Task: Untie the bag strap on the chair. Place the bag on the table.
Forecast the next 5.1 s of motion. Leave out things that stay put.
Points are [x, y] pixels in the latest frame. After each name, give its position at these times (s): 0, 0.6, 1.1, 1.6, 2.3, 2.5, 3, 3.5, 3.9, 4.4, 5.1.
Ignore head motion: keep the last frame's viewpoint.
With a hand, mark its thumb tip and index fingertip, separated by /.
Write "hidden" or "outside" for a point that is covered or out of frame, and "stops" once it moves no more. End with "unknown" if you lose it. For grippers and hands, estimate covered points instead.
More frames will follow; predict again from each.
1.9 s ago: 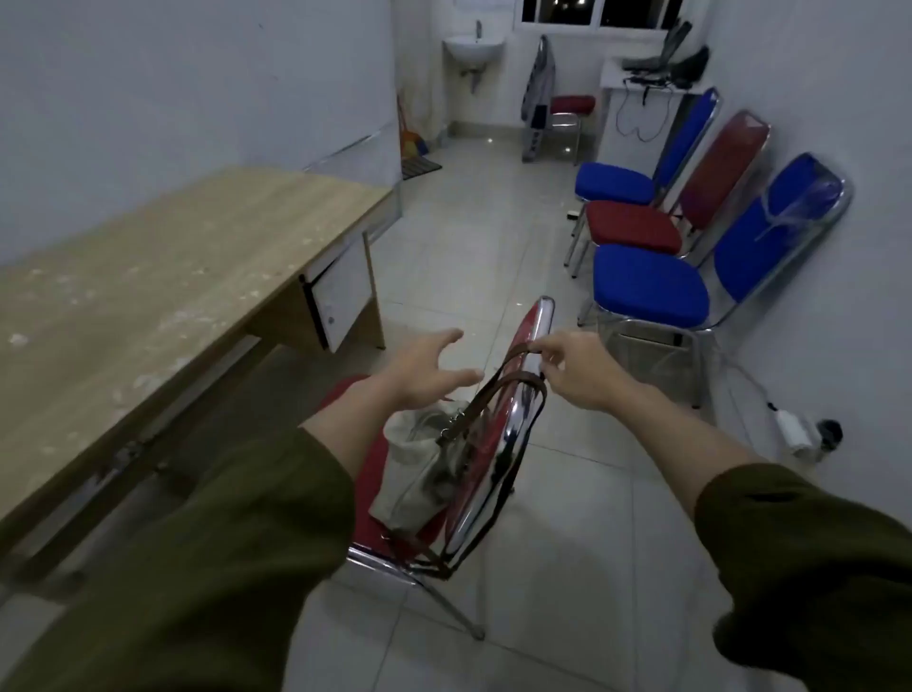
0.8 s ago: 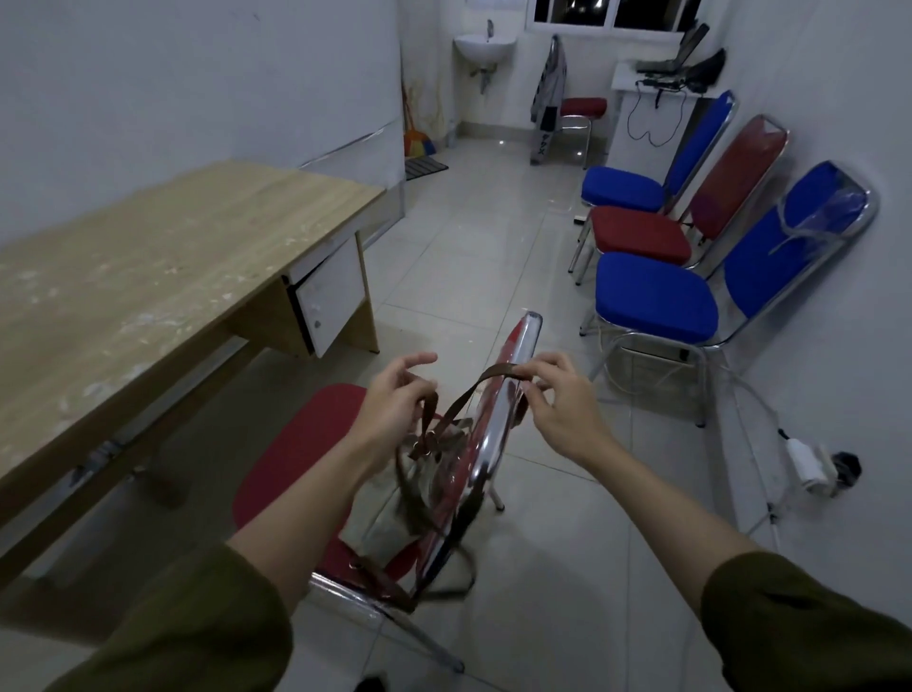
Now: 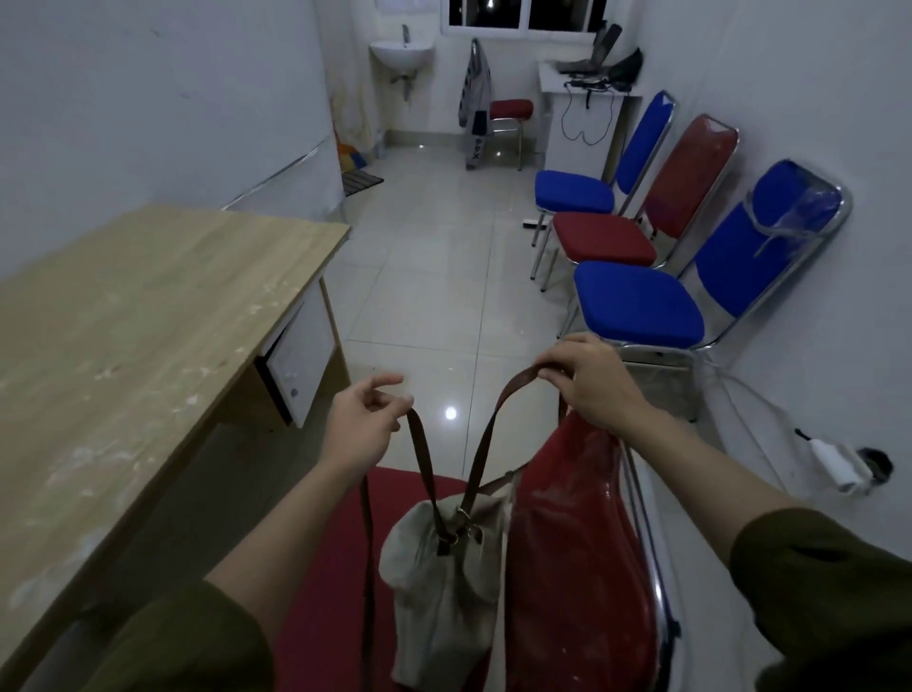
beige bag with brown straps: [447, 585] [416, 622] [432, 655] [434, 640] outside outside outside outside outside outside outside
left hand: [410, 393]/[406, 375] [400, 494]/[399, 456] [476, 593]/[484, 553] [465, 588]/[482, 586] [374, 570]/[380, 565] [298, 576]/[304, 564] outside outside outside unknown
right hand: [540, 369]/[534, 362] [419, 540]/[419, 496] [550, 599]/[512, 539] [555, 605]/[509, 547] outside/[414, 590] outside/[327, 582] [27, 545]/outside outside unknown

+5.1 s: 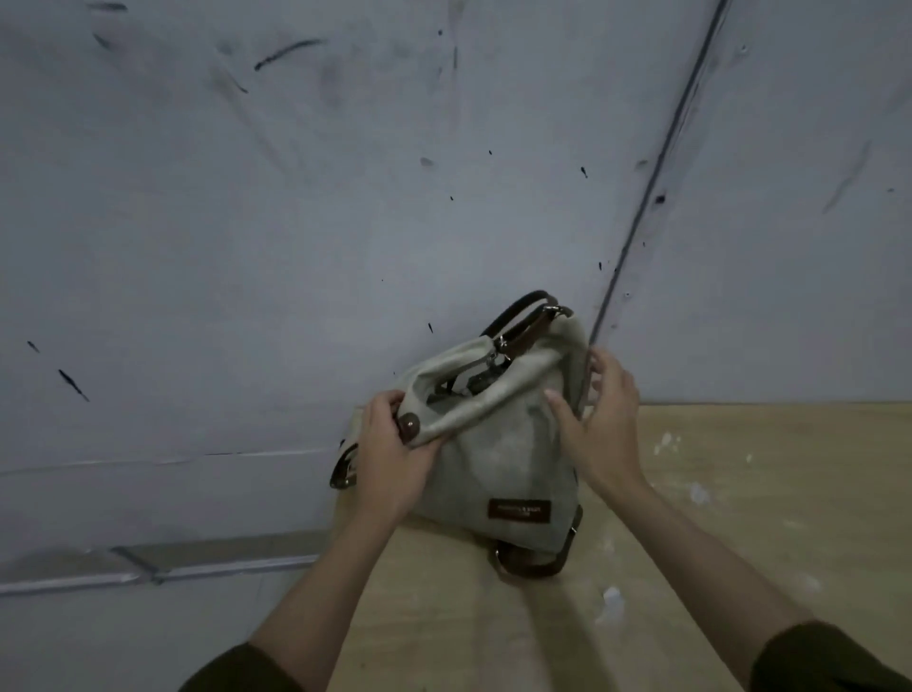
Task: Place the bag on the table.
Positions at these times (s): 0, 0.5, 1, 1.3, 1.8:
beige bag with brown straps: [492, 439] [497, 427] [471, 392] [474, 388] [478, 400]
left hand: [452, 425]/[408, 390] [424, 404]/[399, 438] [454, 480]/[429, 403] [449, 466]/[426, 377] [432, 486]/[423, 404]
right hand: [547, 388]/[584, 353] [516, 521]/[547, 506] [511, 439]/[548, 396] [519, 437]/[549, 406] [553, 500]/[564, 460]

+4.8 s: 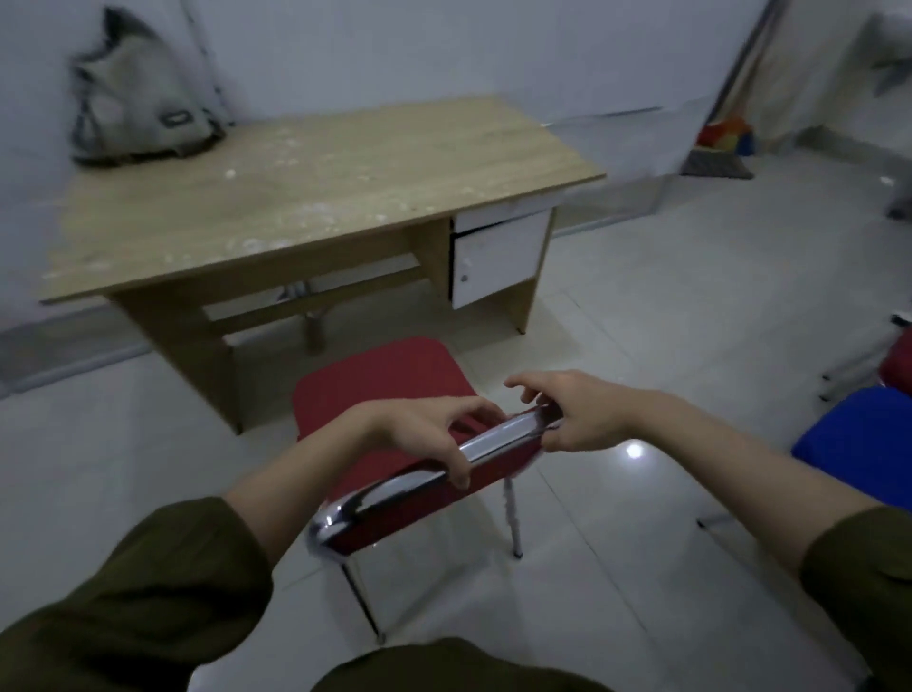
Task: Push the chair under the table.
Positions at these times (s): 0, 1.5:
red chair with chrome frame: [410, 449] [347, 320]
left hand: [471, 480]/[506, 419] [340, 275]/[325, 285]
right hand: [535, 439]/[502, 379] [412, 286]/[390, 270]

